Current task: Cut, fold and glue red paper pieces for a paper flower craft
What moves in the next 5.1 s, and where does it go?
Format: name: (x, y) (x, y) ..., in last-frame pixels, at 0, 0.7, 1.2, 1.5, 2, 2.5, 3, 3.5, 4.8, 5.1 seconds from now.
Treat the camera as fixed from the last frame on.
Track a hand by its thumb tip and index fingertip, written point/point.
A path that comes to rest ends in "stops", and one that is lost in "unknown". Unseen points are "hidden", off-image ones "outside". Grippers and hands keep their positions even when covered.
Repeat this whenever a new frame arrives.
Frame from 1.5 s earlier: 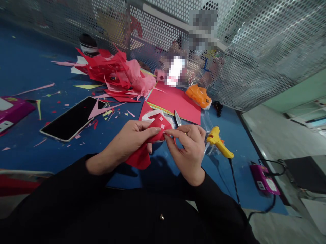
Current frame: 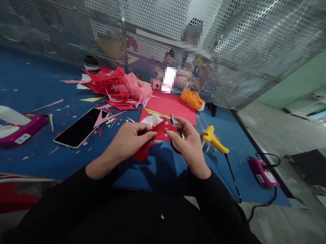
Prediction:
red paper cutout with pink diamonds: (154, 136) (162, 132) (144, 130) (147, 131) (153, 134) (152, 138) stops
yellow hot glue gun: (213, 139) (213, 139) (213, 139) (211, 135) (222, 135) (189, 159) (164, 159) stops
left hand: (158, 133)/(158, 136) (141, 130)/(135, 124) (132, 129)/(129, 125) unknown
right hand: (167, 131)/(174, 119) (184, 127)/(182, 129) (189, 132)/(188, 126) (220, 143)/(218, 134) (216, 140)/(222, 139) (174, 161)/(171, 152) (154, 159)/(157, 152) (155, 158)/(158, 155) (157, 158)/(160, 159) (157, 158)/(160, 159)

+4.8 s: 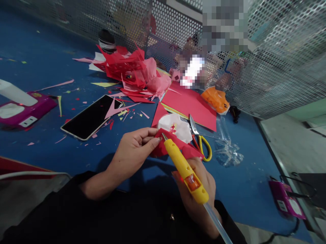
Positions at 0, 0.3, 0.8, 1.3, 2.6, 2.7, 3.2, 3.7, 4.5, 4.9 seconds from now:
red paper cutout with pink diamonds: (177, 144) (177, 145) (177, 145) (177, 145) (177, 145) (177, 144) (178, 150) (179, 156) stops
yellow hot glue gun: (185, 170) (185, 170) (185, 170) (186, 171) (239, 143) (239, 143) (236, 146) stops
left hand: (165, 138)/(165, 133) (165, 138)/(166, 132) (165, 138)/(166, 132) (164, 138)/(165, 132) (163, 135)/(159, 128) (163, 136)/(159, 129) (163, 138)/(159, 133) (167, 142)/(164, 135) stops
right hand: (177, 169)/(180, 171) (176, 169)/(180, 171) (176, 168)/(181, 170) (176, 169)/(181, 172) (234, 153)/(234, 144) (238, 152)/(238, 144) (241, 150)/(244, 144) (199, 123)/(192, 124) (171, 133)/(174, 138) (172, 134)/(173, 137)

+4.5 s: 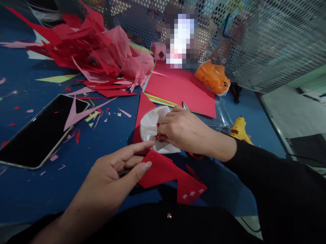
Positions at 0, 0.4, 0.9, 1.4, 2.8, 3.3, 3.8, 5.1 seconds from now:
red paper cutout with pink diamonds: (172, 174) (171, 174) (171, 173) (171, 173) (178, 158) (177, 157) (170, 165) (171, 163)
small pink paper diamond: hidden hidden hidden hidden (180, 150) (180, 147) (170, 152) (174, 152)
left hand: (154, 159)/(153, 143) (154, 159)/(153, 143) (156, 160)/(154, 142) (153, 158)/(152, 142) (174, 149)/(166, 136) (170, 154)/(165, 150) (173, 155)/(170, 155) (168, 152)/(166, 147)
right hand: (162, 133)/(166, 138) (163, 134)/(164, 138) (161, 134)/(163, 136) (161, 133)/(164, 137) (183, 147)/(180, 151) (185, 144)/(179, 147) (175, 151)/(171, 154) (177, 149)/(178, 155)

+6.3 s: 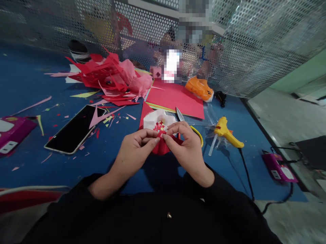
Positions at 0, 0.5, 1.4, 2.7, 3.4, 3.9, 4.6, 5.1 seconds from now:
red paper cutout with pink diamonds: (162, 146) (164, 144) (161, 149) (161, 148) (166, 141) (176, 142) stops
small pink paper diamond: (162, 136) (161, 135) (159, 136) (158, 134) (163, 131) (157, 130) stops
left hand: (163, 139)/(162, 137) (163, 138)/(160, 135) (162, 134)/(158, 143) (161, 132)/(159, 142) (159, 132)/(154, 129) (164, 139)/(161, 141) stops
right hand: (165, 134)/(167, 138) (172, 132)/(169, 126) (167, 138)/(163, 131) (169, 137)/(165, 131) (174, 132)/(171, 124) (204, 124)/(200, 116) (227, 138)/(226, 133) (224, 132)/(227, 131)

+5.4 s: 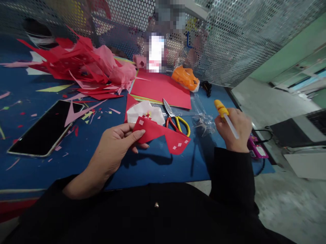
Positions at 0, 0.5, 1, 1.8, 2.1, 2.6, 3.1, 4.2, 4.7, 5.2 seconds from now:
red paper cutout with pink diamonds: (162, 133) (157, 126) (154, 125) (154, 124) (154, 124) (154, 124) (154, 124) (149, 127) (154, 125) (155, 135)
yellow hot glue gun: (222, 110) (173, 147) (166, 150) (167, 149) (167, 149) (168, 148) (168, 148) (181, 143) (216, 114) (207, 118)
small pink paper diamond: (141, 123) (138, 122) (136, 118) (136, 118) (136, 119) (137, 119) (137, 119) (137, 120) (135, 117) (136, 126)
left hand: (148, 130)/(147, 131) (144, 129)/(145, 127) (141, 128)/(143, 125) (144, 129)/(144, 125) (144, 128)/(144, 124) (144, 129)/(144, 124) (143, 129)/(144, 125) (143, 129)/(144, 126) (143, 126)/(141, 125) (142, 134)/(139, 130)
right hand: (221, 117)/(221, 114) (167, 151)/(165, 143) (162, 151)/(160, 146) (164, 149)/(162, 148) (163, 149)/(162, 148) (161, 148)/(164, 147) (161, 148)/(165, 148) (171, 148)/(170, 142) (215, 124)/(214, 115) (210, 126)/(210, 116)

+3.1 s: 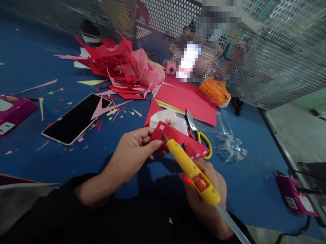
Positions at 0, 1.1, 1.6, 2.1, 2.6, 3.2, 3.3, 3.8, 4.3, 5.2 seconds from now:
red paper cutout with pink diamonds: (180, 138) (174, 139) (179, 139) (177, 150) (180, 167) (180, 165) stops
yellow hot glue gun: (193, 171) (212, 172) (252, 140) (236, 140) (234, 138) (229, 131) stops
small pink paper diamond: (162, 127) (162, 128) (162, 125) (159, 134) (167, 152) stops
left hand: (167, 141)/(167, 135) (167, 141)/(167, 136) (168, 137)/(165, 135) (164, 146)/(161, 138) (167, 159)/(169, 154) (167, 162)/(175, 153) (167, 162)/(175, 153) stops
right hand: (184, 169)/(188, 169) (197, 173)/(197, 164) (248, 151)/(248, 140) (240, 152)/(240, 138) (205, 132)/(198, 130) (174, 117)/(176, 123) (172, 118)/(174, 123) (167, 122)/(169, 126) (167, 122)/(168, 125) (169, 122)/(170, 127)

